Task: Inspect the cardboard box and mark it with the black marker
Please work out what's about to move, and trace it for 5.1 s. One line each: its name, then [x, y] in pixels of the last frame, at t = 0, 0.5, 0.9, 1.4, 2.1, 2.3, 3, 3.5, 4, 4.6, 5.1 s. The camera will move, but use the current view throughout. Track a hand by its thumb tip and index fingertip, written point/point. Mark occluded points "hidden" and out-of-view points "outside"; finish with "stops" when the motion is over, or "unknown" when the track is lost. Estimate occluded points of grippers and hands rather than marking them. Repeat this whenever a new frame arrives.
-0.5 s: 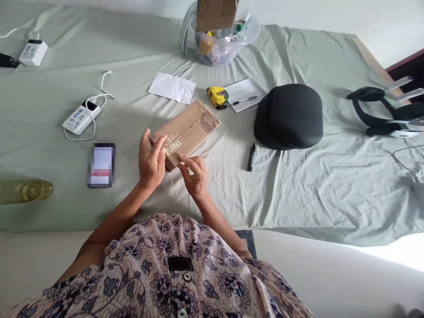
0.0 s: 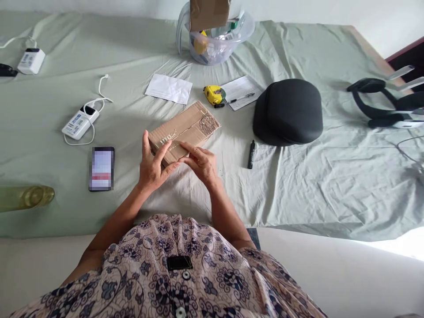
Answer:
taped cardboard box with scribbles: [184, 133] [177, 133] [172, 131] [166, 136] [174, 130] [175, 131] [169, 133] [175, 136] [174, 134] [175, 130] [176, 128]
left hand: [178, 165]/[169, 141] [157, 152]/[153, 134] [159, 154]/[152, 150] [151, 158]/[137, 145] [165, 155]/[161, 142] [163, 154]/[161, 142] [146, 154]/[134, 142] [166, 159]/[137, 142] [147, 155]/[138, 144] [148, 152]/[146, 154] [150, 152]/[147, 152]
right hand: [180, 159]/[181, 142] [207, 140]/[203, 140] [198, 149]/[198, 144] [187, 155]/[199, 144] [170, 157]/[164, 146] [198, 145]/[198, 134] [199, 151]/[199, 139] [179, 157]/[208, 138] [198, 152]/[205, 137] [199, 146]/[197, 145] [197, 148]/[199, 146]

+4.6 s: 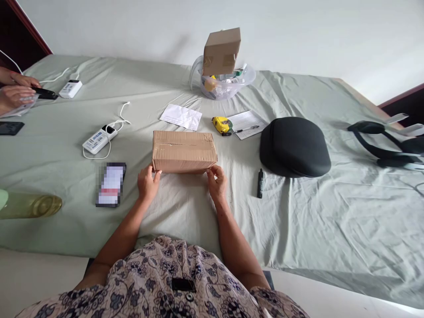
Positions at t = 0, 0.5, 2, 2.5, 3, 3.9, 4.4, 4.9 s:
taped cardboard box with scribbles: [184, 152] [186, 150] [184, 152] [188, 155] [195, 158] [190, 157] [187, 163] [193, 169]
left hand: [158, 171]/[155, 172] [160, 171]/[157, 171] [160, 170]/[154, 166] [158, 170]/[152, 166] [177, 181]/[159, 163] [171, 182]/[166, 167] [158, 179]/[163, 163] [163, 179]/[169, 168]
right hand: [208, 170]/[206, 168] [206, 172]/[208, 170] [205, 170]/[205, 174] [205, 182]/[210, 177] [190, 187]/[188, 185] [195, 185]/[222, 169] [206, 191]/[220, 170] [216, 193]/[221, 164]

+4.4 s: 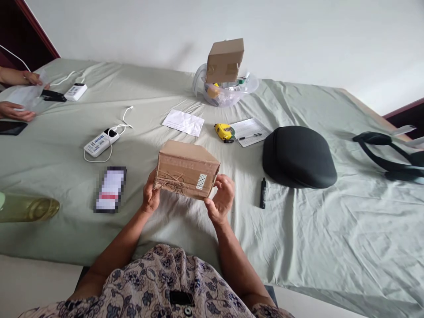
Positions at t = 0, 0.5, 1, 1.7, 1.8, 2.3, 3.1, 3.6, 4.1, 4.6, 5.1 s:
taped cardboard box with scribbles: [187, 170] [194, 176] [198, 171] [192, 160] [192, 158] [191, 157] [198, 158] [184, 161] [194, 169] [179, 158] [178, 158]
left hand: [158, 185]/[163, 168] [163, 185]/[170, 174] [163, 192]/[165, 175] [175, 187]/[163, 167] [174, 186]/[164, 168] [175, 187]/[164, 168] [173, 186]/[166, 169] [164, 185]/[162, 176] [171, 186]/[173, 177] [165, 176]/[155, 170] [163, 175]/[149, 160]
right hand: [206, 200]/[222, 179] [217, 203]/[223, 172] [210, 187]/[207, 169] [187, 188]/[197, 171] [187, 188]/[197, 172] [192, 185]/[199, 171] [198, 183]/[204, 172] [208, 177]/[208, 184] [211, 185]/[217, 171] [207, 167]/[203, 160] [220, 170]/[217, 157]

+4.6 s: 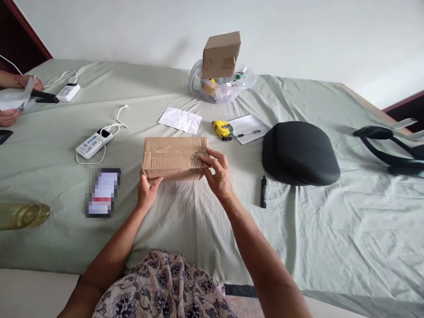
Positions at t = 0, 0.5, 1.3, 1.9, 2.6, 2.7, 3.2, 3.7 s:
black marker: [263, 191] [263, 191] [245, 189] [208, 205] [245, 182] [241, 178] [235, 179] [235, 179]
smartphone with lit screen: [103, 193] [103, 193] [103, 193] [103, 193] [103, 193] [103, 193] [103, 193] [111, 200]
left hand: [161, 178]/[151, 172] [159, 177]/[144, 162] [172, 180]/[179, 162] [174, 180]/[178, 160] [171, 182]/[172, 161] [148, 180]/[137, 159] [119, 194]/[100, 193] [127, 202]/[105, 199]
right hand: [204, 167]/[200, 160] [217, 171]/[214, 157] [255, 191]/[252, 187] [197, 188]/[198, 183] [233, 175]/[234, 168] [227, 175]/[236, 166] [228, 178]/[238, 168] [240, 179]/[246, 167]

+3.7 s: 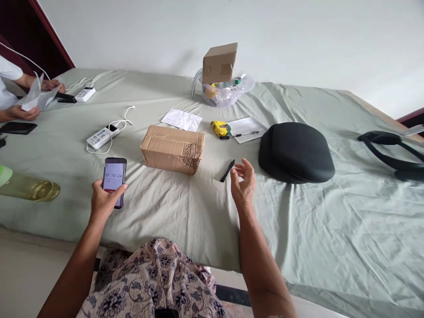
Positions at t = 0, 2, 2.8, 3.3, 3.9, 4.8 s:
smartphone with lit screen: [114, 181] [105, 177] stops
left hand: [127, 184]/[109, 181] [101, 172]/[95, 174] [178, 159]/[166, 143] [167, 164]/[163, 152] [161, 160]/[143, 141] [158, 159]/[149, 155]
right hand: [231, 169]/[239, 160] [202, 171]/[203, 168] [188, 176]/[201, 160] [192, 177]/[210, 145] [209, 147]/[208, 152] [195, 164]/[199, 163]

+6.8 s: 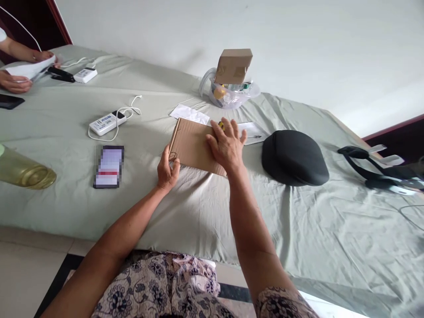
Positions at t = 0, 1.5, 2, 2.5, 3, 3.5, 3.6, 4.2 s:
taped cardboard box with scribbles: [197, 148] [203, 147] [205, 147] [203, 149] [205, 158] [206, 147] [206, 147] [196, 144]
right hand: [205, 135]/[211, 122] [229, 154]/[240, 137] [227, 156]/[242, 137] [228, 157]/[243, 139] [225, 164]/[241, 147] [222, 166]/[231, 161] [220, 166]/[231, 163] [220, 164]/[228, 161]

